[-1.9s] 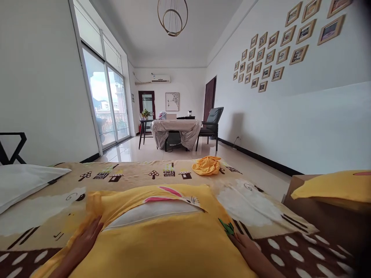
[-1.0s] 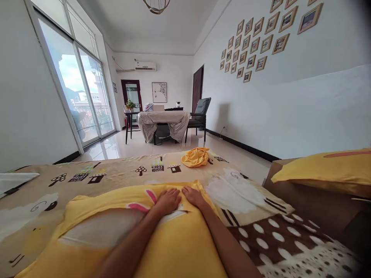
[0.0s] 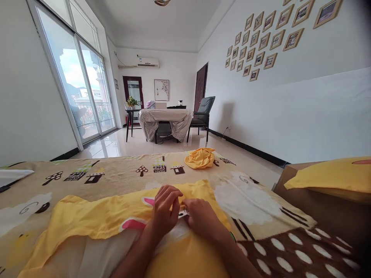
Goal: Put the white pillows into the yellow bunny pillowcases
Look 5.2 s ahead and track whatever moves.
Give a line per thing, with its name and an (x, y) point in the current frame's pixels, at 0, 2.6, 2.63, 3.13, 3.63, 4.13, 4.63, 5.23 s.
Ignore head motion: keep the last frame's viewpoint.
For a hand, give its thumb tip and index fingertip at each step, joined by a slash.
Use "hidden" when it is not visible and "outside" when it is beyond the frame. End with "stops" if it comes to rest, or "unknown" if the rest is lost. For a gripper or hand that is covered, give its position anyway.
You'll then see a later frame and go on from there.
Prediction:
yellow bunny pillowcase: (139, 228) (135, 222) (135, 222) (137, 221) stops
white pillow: (104, 255) (110, 263) (110, 263) (109, 266) (108, 266) (107, 269) stops
right hand: (188, 216)/(185, 212) (201, 202)/(193, 193) (200, 201)/(192, 192) (204, 203)/(192, 186) (207, 201)/(198, 193) (203, 199)/(195, 190) (203, 200)/(194, 193) (202, 200)/(192, 191)

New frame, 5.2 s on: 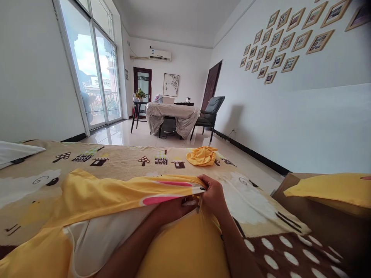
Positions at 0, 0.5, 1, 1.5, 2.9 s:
left hand: (196, 205)/(197, 205) (196, 208)/(200, 207) (196, 207)/(205, 199) (196, 208)/(201, 211) (190, 195)/(192, 189)

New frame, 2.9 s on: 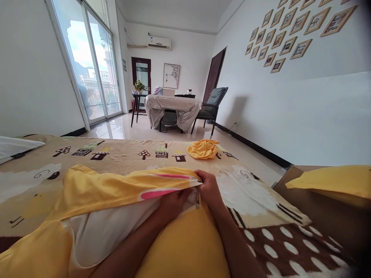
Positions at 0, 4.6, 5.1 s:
left hand: (191, 188)/(193, 182) (190, 193)/(196, 194) (196, 209)/(190, 211)
right hand: (194, 184)/(185, 176) (198, 187)/(198, 184) (206, 174)/(206, 174)

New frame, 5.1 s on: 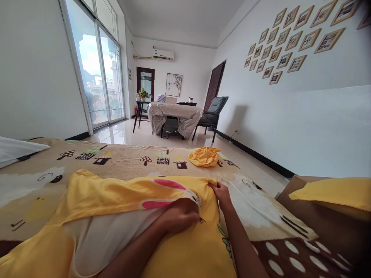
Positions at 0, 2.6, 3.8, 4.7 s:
yellow bunny pillowcase: (136, 202) (54, 234) (113, 239) (102, 262)
right hand: (207, 182)/(208, 182) (265, 82)/(257, 92) (207, 261)/(198, 251) (191, 223)/(199, 225)

